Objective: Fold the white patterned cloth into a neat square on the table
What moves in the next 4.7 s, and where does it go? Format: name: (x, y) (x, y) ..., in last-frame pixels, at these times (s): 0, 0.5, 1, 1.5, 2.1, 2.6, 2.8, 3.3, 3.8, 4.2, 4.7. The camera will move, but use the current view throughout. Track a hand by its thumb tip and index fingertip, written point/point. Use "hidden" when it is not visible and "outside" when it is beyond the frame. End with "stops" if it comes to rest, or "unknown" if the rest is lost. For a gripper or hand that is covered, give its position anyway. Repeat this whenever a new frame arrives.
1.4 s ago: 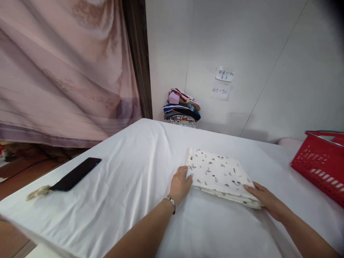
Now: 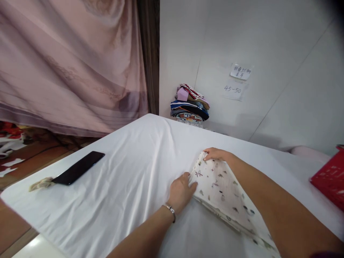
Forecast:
white patterned cloth: (223, 192) (232, 195) (227, 192) (220, 193) (222, 195) (222, 195) (220, 195) (220, 197) (220, 195) (224, 191) (225, 188)
left hand: (195, 183)/(190, 176) (197, 186)/(191, 186) (197, 183)/(192, 185) (196, 183)/(189, 177) (191, 181)/(193, 186) (190, 180)/(190, 184) (184, 182)/(186, 185) (189, 176)/(186, 182) (189, 180)/(185, 180) stops
right hand: (205, 160)/(201, 154) (220, 161)/(207, 152) (209, 156)/(205, 146) (203, 158)/(202, 151) (208, 155)/(206, 147) (207, 154)/(204, 147) (205, 156)/(202, 149) (201, 159)/(199, 152) (197, 166)/(195, 158) (190, 189)/(189, 173) (218, 216)/(214, 189)

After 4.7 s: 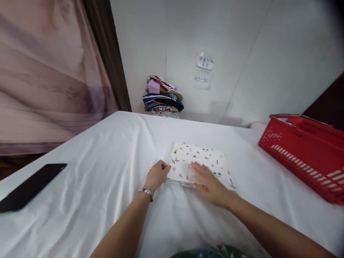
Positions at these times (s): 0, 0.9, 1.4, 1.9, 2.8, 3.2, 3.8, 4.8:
white patterned cloth: (199, 164) (200, 167) (203, 169) (198, 170) (196, 171) stops
right hand: (195, 186)/(190, 167) (223, 159)/(227, 153) (221, 160)/(226, 153) (189, 150)/(186, 151) (176, 148)/(178, 149) (177, 143)/(179, 145) (176, 145)/(177, 145) (171, 148)/(173, 144)

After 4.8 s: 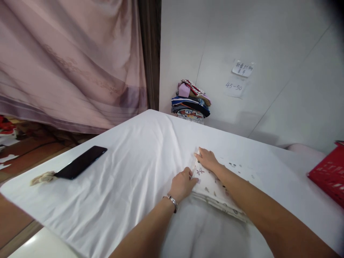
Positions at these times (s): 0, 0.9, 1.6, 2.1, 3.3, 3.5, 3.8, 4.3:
white patterned cloth: (221, 186) (228, 183) (227, 185) (228, 184) (239, 187) stops
left hand: (197, 180)/(192, 177) (195, 178)/(191, 178) (196, 179)/(191, 178) (198, 179)/(192, 178) (217, 193)/(210, 187) (220, 205)/(218, 195) (217, 207)/(218, 199) (217, 205)/(216, 201)
right hand: (196, 154)/(198, 150) (198, 166)/(199, 155) (245, 175)/(247, 168) (257, 195)/(263, 185) (297, 218)/(287, 211) (291, 217)/(283, 208) (293, 217)/(284, 206) (289, 220)/(283, 209)

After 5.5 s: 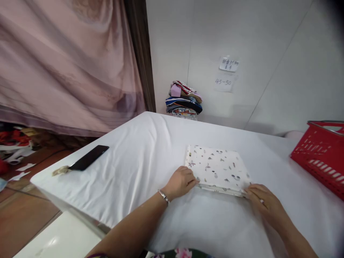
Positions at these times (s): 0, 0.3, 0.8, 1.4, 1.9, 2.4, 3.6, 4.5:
white patterned cloth: (217, 169) (215, 167) (216, 168) (213, 169) (215, 170) (215, 171) (209, 161) (207, 166)
left hand: (197, 181)/(193, 185) (204, 183)/(204, 174) (209, 172)/(205, 159) (202, 161)/(198, 153) (195, 152)/(192, 142) unknown
right hand: (249, 194)/(245, 193) (242, 198)/(237, 186) (230, 173)/(226, 168) (222, 159)/(225, 152) (226, 158)/(223, 149) (229, 153)/(226, 153) (236, 175)/(234, 169) (231, 179)/(223, 176)

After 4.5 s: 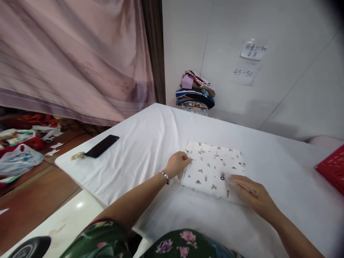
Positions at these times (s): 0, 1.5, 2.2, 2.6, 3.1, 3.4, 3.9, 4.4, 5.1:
right hand: (240, 188)/(231, 182) (192, 150)/(186, 151) (192, 151)/(188, 152) (193, 151)/(191, 153) (194, 151)/(192, 153) (192, 151)/(191, 153) stops

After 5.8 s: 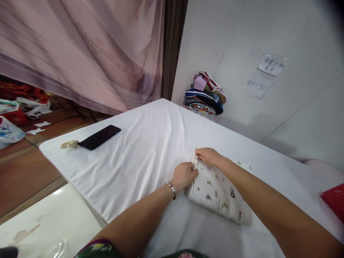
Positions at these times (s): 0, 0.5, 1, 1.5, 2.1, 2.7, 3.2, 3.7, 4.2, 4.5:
white patterned cloth: (220, 188) (220, 187) (221, 186) (221, 186) (221, 185) (220, 184) (222, 182) (229, 188) (231, 193) (232, 192)
left hand: (194, 170)/(193, 173) (194, 171)/(192, 174) (194, 172)/(191, 175) (194, 172)/(191, 175) (194, 172)/(191, 176) (197, 175)/(192, 180) (197, 175)/(191, 180) (196, 172)/(192, 180) (197, 195)/(191, 195) (198, 195)/(192, 196)
right hand: (200, 157)/(197, 158) (199, 157)/(193, 151) (198, 155)/(196, 151) (201, 151)/(200, 150) (199, 149)/(197, 149) (198, 149)/(195, 149) (199, 155)/(197, 148) (197, 169)/(196, 159) stops

